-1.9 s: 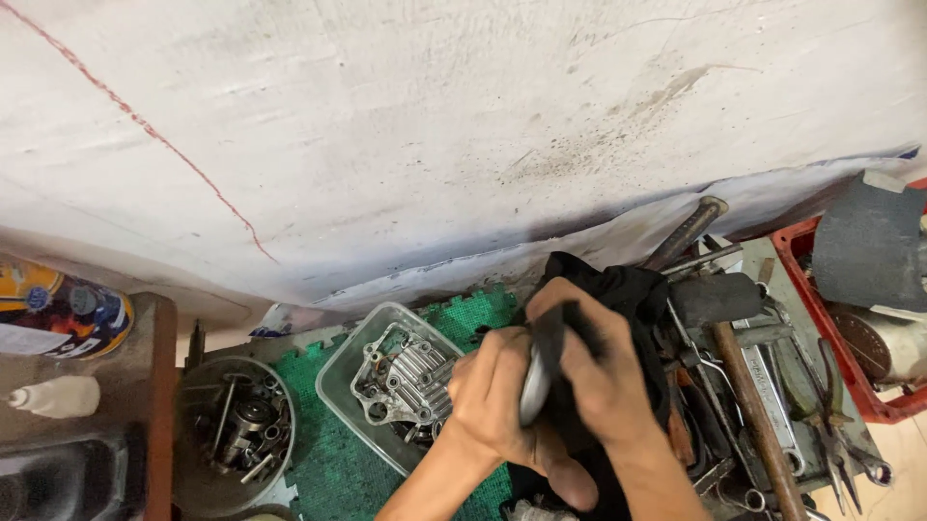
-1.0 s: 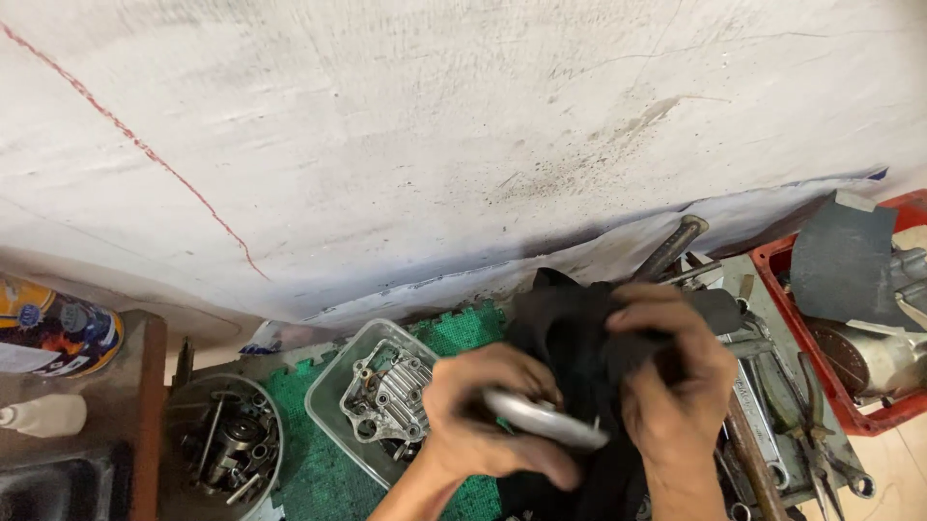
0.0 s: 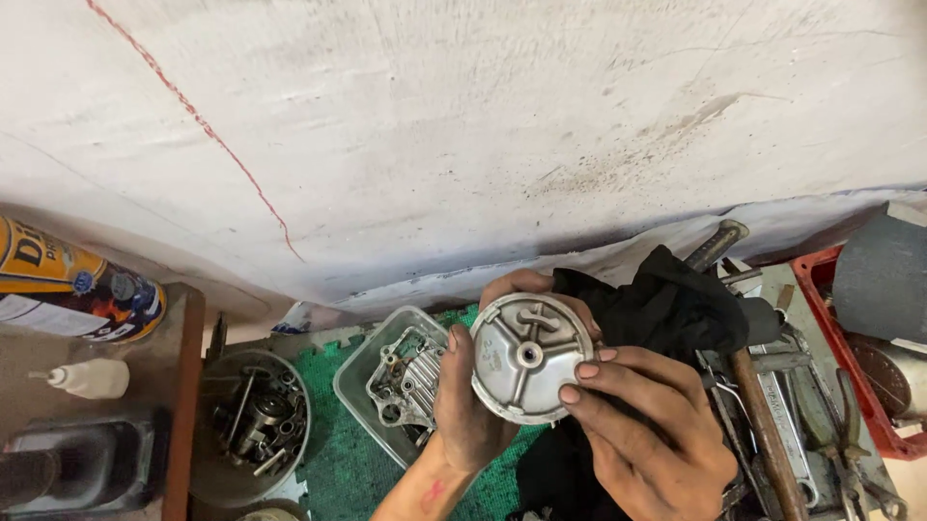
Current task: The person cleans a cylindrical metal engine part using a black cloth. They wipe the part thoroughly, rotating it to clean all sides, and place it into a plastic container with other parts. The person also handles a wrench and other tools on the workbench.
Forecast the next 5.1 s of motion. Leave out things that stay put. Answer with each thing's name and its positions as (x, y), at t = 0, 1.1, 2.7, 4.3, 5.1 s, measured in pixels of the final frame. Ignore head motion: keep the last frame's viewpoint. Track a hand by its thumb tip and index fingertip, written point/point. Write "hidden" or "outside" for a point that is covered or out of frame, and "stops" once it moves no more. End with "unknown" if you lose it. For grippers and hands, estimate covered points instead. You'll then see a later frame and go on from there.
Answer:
round silver metal engine cover: (530, 356) (336, 380) outside hidden outside
black cloth: (645, 326) (645, 326) (645, 326) (806, 413) (697, 350)
left hand: (451, 328)/(544, 284) (284, 399)/(348, 303) outside unknown
right hand: (571, 399)/(575, 383) (547, 389)/(547, 371) (634, 417)/(638, 390) (817, 452)/(919, 412) (723, 334)/(715, 325)

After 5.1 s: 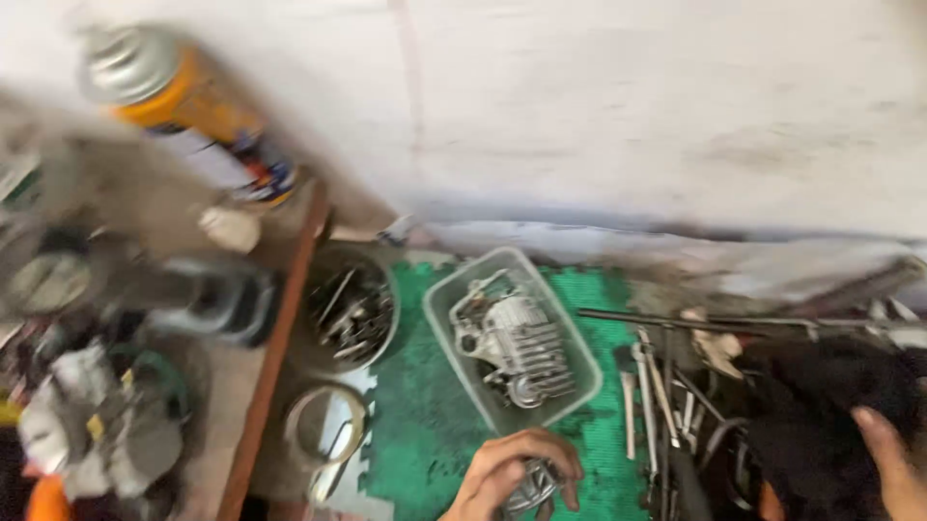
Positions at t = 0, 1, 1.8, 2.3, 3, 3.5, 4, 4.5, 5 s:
round silver metal engine cover: (527, 486) (538, 449) (564, 452) (571, 473) (547, 474) (568, 498) (535, 500) (523, 502) (512, 482)
black cloth: (826, 420) (858, 431) (851, 440) (865, 452) stops
finned metal cylinder head cover: (521, 344) (521, 344) (521, 344) (521, 344) (521, 344) (521, 344) (529, 314) (542, 316) (524, 327)
black-handled screwdriver: (672, 431) (672, 431) (672, 431) (715, 426) (810, 425) (748, 391) (691, 415) stops
left hand: (508, 456)/(558, 464) (547, 468)/(575, 425) (578, 477)/(589, 442) (590, 505)/(595, 479) (578, 496)/(559, 480) (591, 501)/(581, 499) (553, 514)/(549, 506) (547, 517)/(542, 505) (527, 514)/(531, 479)
right hand: (870, 415)/(862, 402) (797, 441)/(810, 438) (818, 423)/(834, 419) (702, 456)/(724, 412) (777, 434)/(810, 420) (708, 424)/(728, 412) (522, 366)/(496, 295) (533, 338)/(518, 278) (565, 382)/(556, 351)

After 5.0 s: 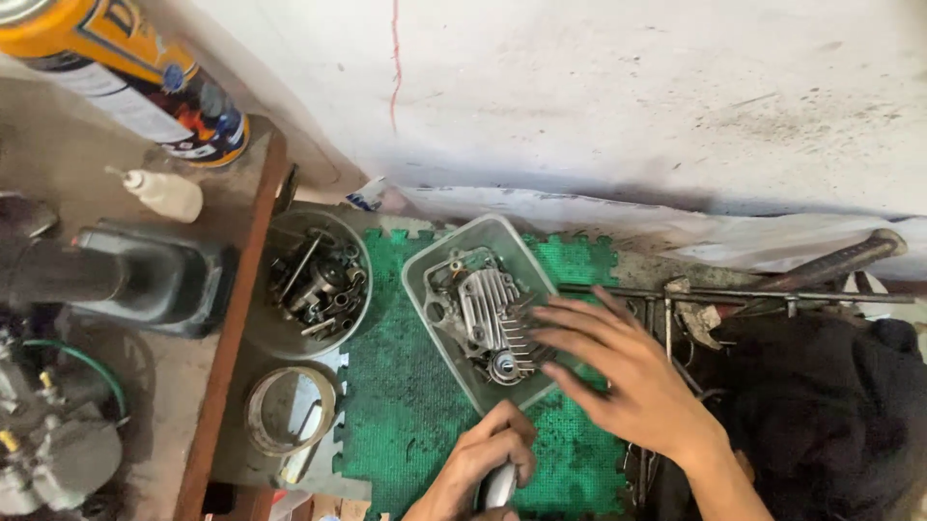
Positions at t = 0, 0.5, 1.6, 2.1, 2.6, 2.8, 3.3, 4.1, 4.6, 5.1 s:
round silver metal engine cover: (498, 486) (525, 481) (511, 385) (639, 390) (677, 432) (696, 451) (671, 398) (639, 389) (623, 410) (640, 379)
black cloth: (818, 405) (818, 405) (822, 385) (808, 417) (812, 407) (813, 406) (794, 406) (803, 420) (782, 409) (794, 418)
left hand: outside/(517, 477) (542, 507)/(551, 457) (456, 325)/(523, 332) (656, 414)/(636, 354) (616, 408)/(669, 384) (652, 478)/(689, 400) (600, 373)/(687, 352) (570, 367)/(646, 352) (595, 438)/(654, 386) (577, 391)/(634, 358)
right hand: (547, 372)/(536, 340) (586, 394)/(600, 340) (753, 360)/(789, 334) (880, 495)/(888, 506) (690, 428)/(664, 368) (737, 401)/(705, 359) (718, 458)/(723, 417) (645, 462)/(616, 439) (636, 417)/(661, 405) (619, 419)/(651, 379)

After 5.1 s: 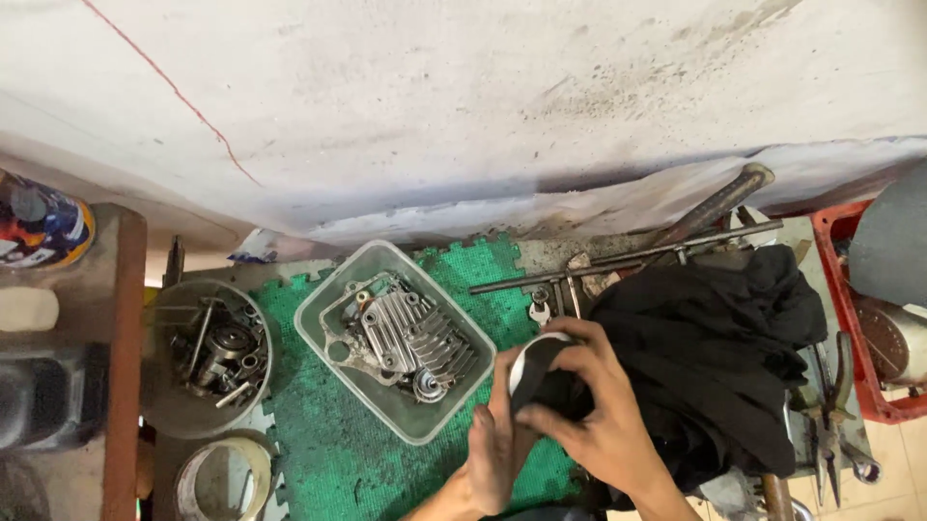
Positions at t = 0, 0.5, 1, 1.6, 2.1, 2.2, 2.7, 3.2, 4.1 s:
round silver metal engine cover: (536, 368) (519, 376) (533, 382) (523, 373) (527, 378) (529, 381) (531, 378) (533, 373) (520, 405)
black cloth: (695, 362) (688, 365) (692, 365) (690, 361) (693, 359) (695, 363) (691, 366) (701, 371) (674, 374)
left hand: (469, 398)/(535, 346) (461, 419)/(528, 351) (462, 433)/(523, 342) (459, 365)/(540, 336) (472, 371)/(533, 343) (481, 373)/(528, 345) (458, 420)/(535, 350) (441, 412)/(525, 357) (462, 466)/(521, 374)
right hand: (525, 411)/(544, 365) (514, 417)/(545, 365) (574, 350)/(599, 347) (564, 365)/(592, 356) (562, 376)/(591, 357) (550, 358)/(582, 347) (514, 403)/(560, 371) (516, 417)/(572, 342) (560, 365)/(552, 348)

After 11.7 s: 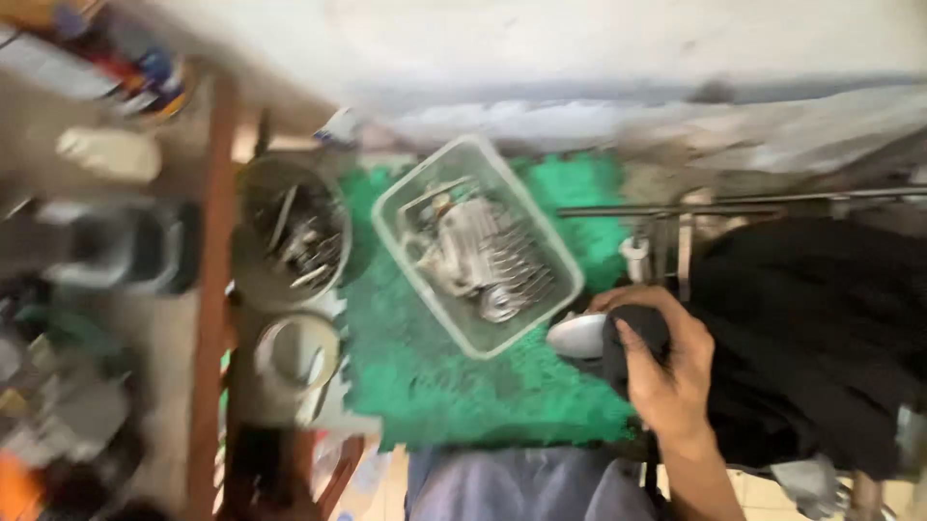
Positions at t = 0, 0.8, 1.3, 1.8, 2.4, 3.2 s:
round silver metal engine cover: (582, 336) (643, 282) (613, 309) (599, 305) (579, 308) (663, 195)
black cloth: (804, 340) (813, 338) (757, 333) (762, 332) (751, 322) (796, 295)
right hand: (621, 323)/(617, 308) (628, 314)/(661, 274) (639, 308)/(646, 290) (643, 300)/(643, 290) (633, 308)/(626, 299) (624, 231)/(730, 167)

